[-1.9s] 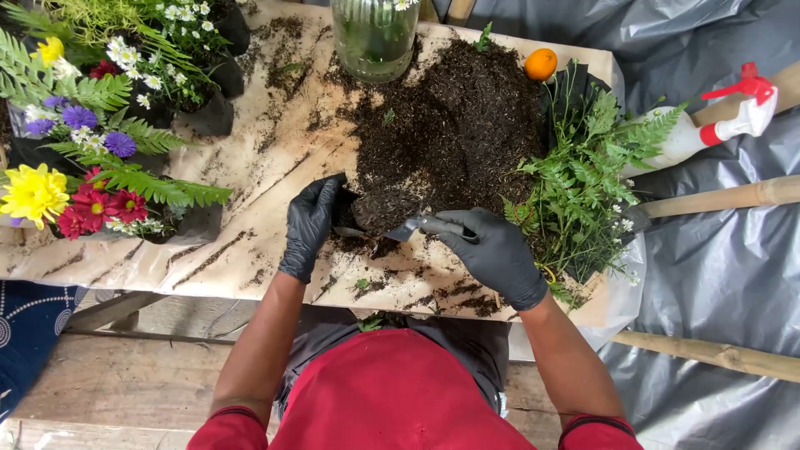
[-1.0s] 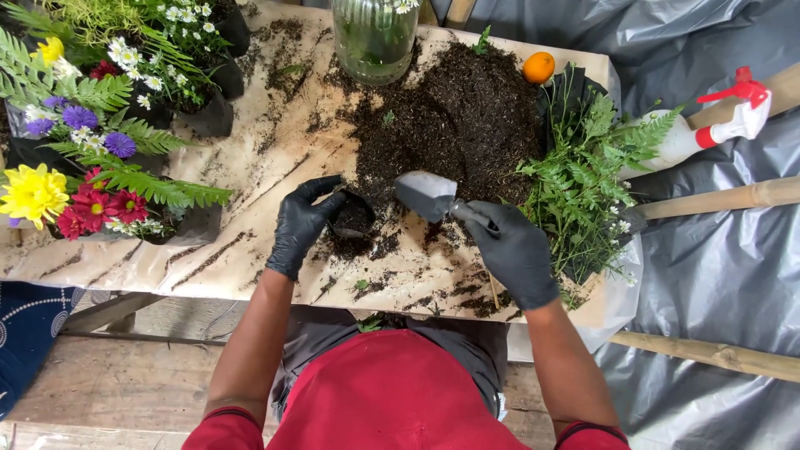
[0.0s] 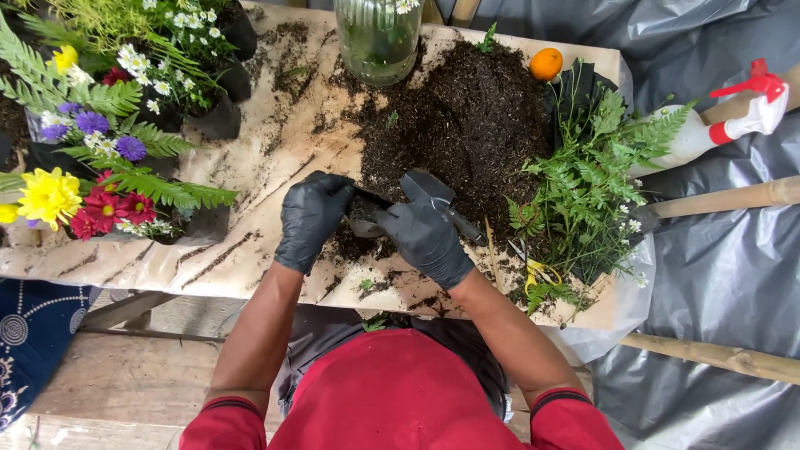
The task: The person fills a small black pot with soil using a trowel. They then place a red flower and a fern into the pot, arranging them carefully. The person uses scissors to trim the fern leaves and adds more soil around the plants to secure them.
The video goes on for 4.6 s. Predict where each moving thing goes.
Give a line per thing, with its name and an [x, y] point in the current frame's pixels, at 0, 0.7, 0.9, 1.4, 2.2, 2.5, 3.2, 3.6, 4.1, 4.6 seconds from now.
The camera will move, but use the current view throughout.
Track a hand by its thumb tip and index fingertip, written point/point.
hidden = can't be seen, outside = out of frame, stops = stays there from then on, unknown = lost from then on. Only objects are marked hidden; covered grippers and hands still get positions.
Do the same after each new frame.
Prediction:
small black trowel: [440, 202] [440, 202] [440, 202] [411, 199] [445, 190] [444, 178] [471, 181] [451, 204] [443, 194] [451, 191]
left hand: [353, 194]/[353, 187] [351, 195]/[370, 180] [330, 191]/[356, 181] [303, 175]/[330, 162] [384, 128]/[372, 115] [393, 120]/[388, 112] [445, 202]/[454, 186] [378, 176]/[374, 165] [376, 181]/[369, 173] [382, 212]/[370, 186]
right hand: [381, 222]/[374, 215] [384, 238]/[385, 201] [416, 221]/[414, 205] [420, 222]/[419, 203] [450, 212]/[457, 194] [443, 201]/[449, 187] [484, 200]/[487, 183] [483, 219]/[477, 197] [474, 218]/[467, 190] [425, 223]/[425, 206]

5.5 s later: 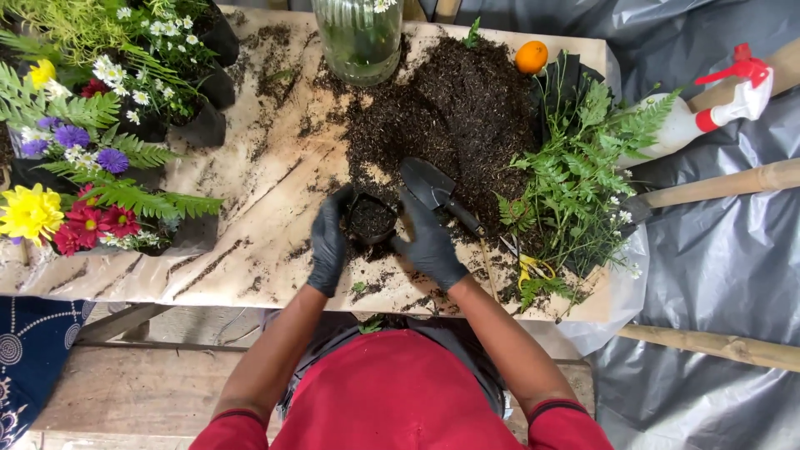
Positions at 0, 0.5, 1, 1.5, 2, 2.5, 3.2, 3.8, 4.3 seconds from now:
small black trowel: [439, 195] [435, 187] [401, 182] [412, 169] [434, 183] [412, 201] [428, 199] [423, 191] [423, 191]
left hand: [332, 191]/[355, 183] [313, 185]/[336, 177] [290, 181]/[315, 171] [301, 181]/[324, 172] [319, 172]/[342, 166] [331, 169]/[352, 164] [386, 198]/[368, 177] [339, 185]/[352, 180] [370, 195]/[363, 192]
right hand: [388, 239]/[397, 186] [430, 215]/[433, 186] [414, 207]/[410, 182] [417, 188]/[421, 173] [450, 204]/[450, 186] [442, 223]/[444, 205] [435, 218]/[438, 195] [385, 233]/[388, 184] [395, 221]/[391, 206]

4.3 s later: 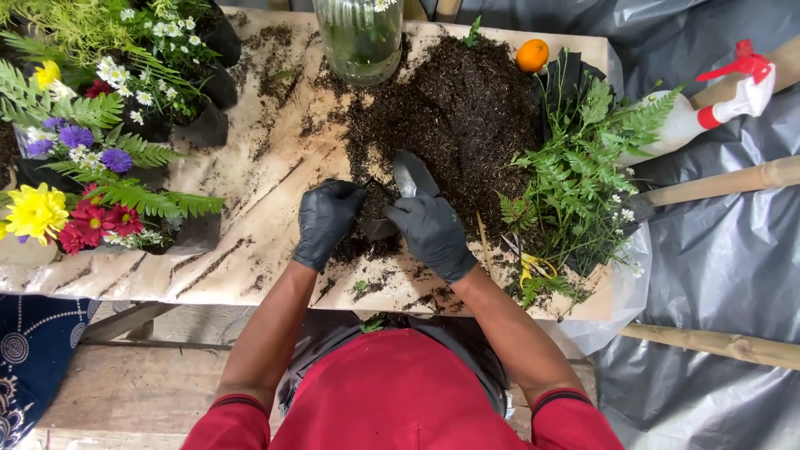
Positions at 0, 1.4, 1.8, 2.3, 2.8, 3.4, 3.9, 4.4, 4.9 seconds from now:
small black trowel: [420, 185] [437, 177] [440, 186] [426, 200] [440, 189] stops
left hand: [371, 194]/[364, 191] [368, 186]/[358, 188] [364, 180]/[357, 183] [356, 179]/[350, 183] [358, 181]/[358, 177] [346, 189]/[352, 172] [347, 179]/[362, 168] [382, 193]/[380, 179] [374, 176]/[370, 178]
right hand: [396, 219]/[392, 205] [437, 202]/[442, 194] [451, 209]/[460, 185] [450, 229]/[448, 204] [455, 211]/[457, 188] [415, 206]/[411, 175] [379, 232]/[400, 171] [370, 237]/[390, 172] [374, 231]/[378, 186]

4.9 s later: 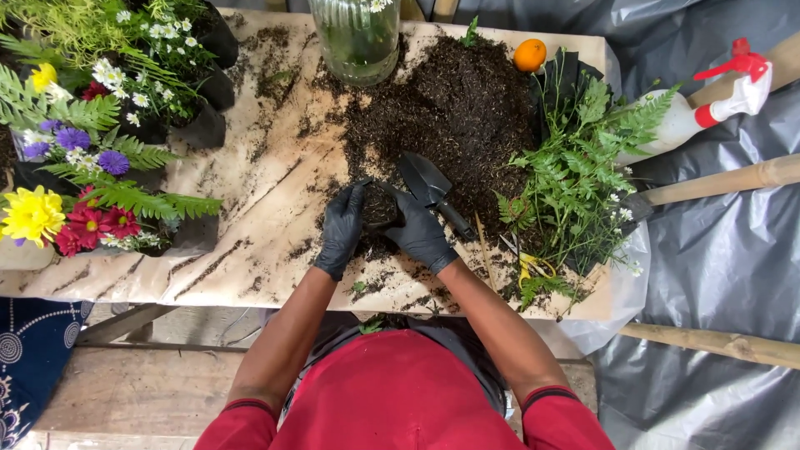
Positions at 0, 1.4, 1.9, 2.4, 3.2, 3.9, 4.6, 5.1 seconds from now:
small black pot: [379, 207] [383, 212] [384, 214] [385, 214] [397, 232] stops
green stem with a small bud: hidden hidden hidden hidden [441, 173] [469, 165] hidden hidden
left hand: [372, 176]/[368, 178] [382, 194]/[368, 178] [367, 193]/[359, 179] [363, 196]/[357, 180] [403, 186]/[400, 169] [408, 200]/[403, 182] [409, 205]/[405, 190] [409, 205]/[408, 191]
right hand: [372, 231]/[376, 186] [454, 227]/[448, 209] [500, 180]/[492, 189] [495, 167]/[488, 171] [431, 215]/[434, 209] [457, 210]/[456, 212] [551, 238]/[558, 238] [582, 248]/[590, 255]

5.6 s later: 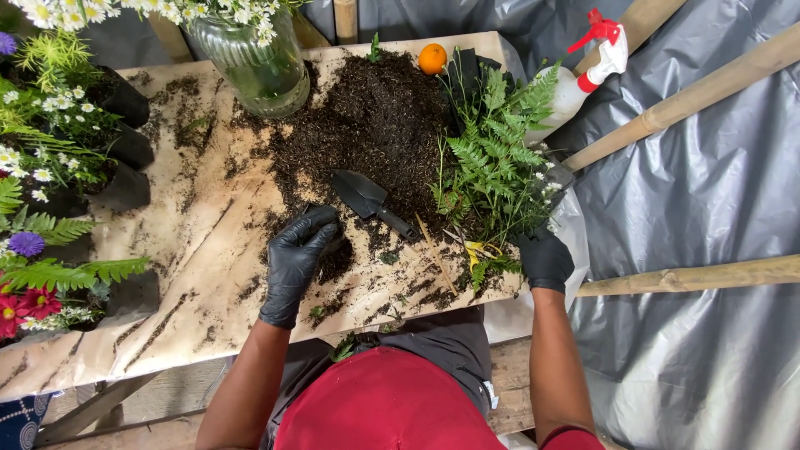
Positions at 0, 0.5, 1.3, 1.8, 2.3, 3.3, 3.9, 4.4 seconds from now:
green fern frond: [494, 146] [494, 146] [494, 146] [494, 146] [478, 151] [417, 176] stops
thin sprig of small white flowers: [540, 191] [543, 192] [547, 184] [547, 188] [552, 187] [543, 161] [536, 179] [536, 179]
left hand: [343, 225]/[338, 214] [340, 223]/[336, 211] [334, 226]/[332, 214] [331, 225]/[328, 214] [329, 229]/[326, 217] [329, 229]/[326, 216] [325, 229]/[322, 217] [319, 231]/[316, 219]
right hand: [516, 234]/[526, 235] [525, 227]/[533, 229] [531, 220]/[535, 231] [558, 197]/[559, 194] [481, 150]/[489, 154] [521, 178]/[525, 180] [477, 196]/[490, 195] [488, 179]/[507, 170]

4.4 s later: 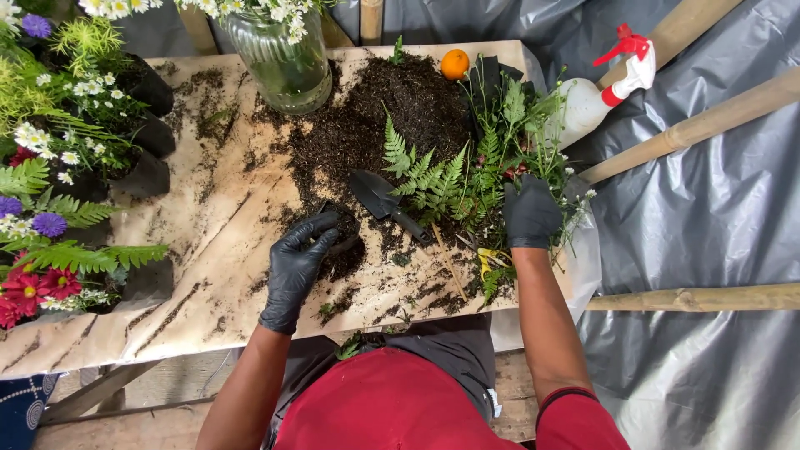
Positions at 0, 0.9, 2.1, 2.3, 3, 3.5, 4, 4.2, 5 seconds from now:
red flower sprig: [515, 171] [525, 165] [440, 132] [406, 126] [364, 183] [337, 183] [342, 190] [343, 191] [320, 185]
left hand: [336, 227]/[334, 215] [419, 251]/[418, 232] [446, 193]/[435, 189] [413, 187]/[399, 170] [361, 227]/[349, 209] [340, 224]/[331, 208] [337, 219]/[328, 204] [334, 221]/[326, 205] [321, 219]/[313, 202]
right hand: [503, 185]/[523, 178] [527, 174]/[530, 180] [547, 169]/[547, 164] [546, 181]/[552, 162] [377, 237]/[378, 226] [377, 234]/[369, 222] [366, 229]/[365, 214] [360, 226]/[364, 208] [401, 227]/[400, 218]

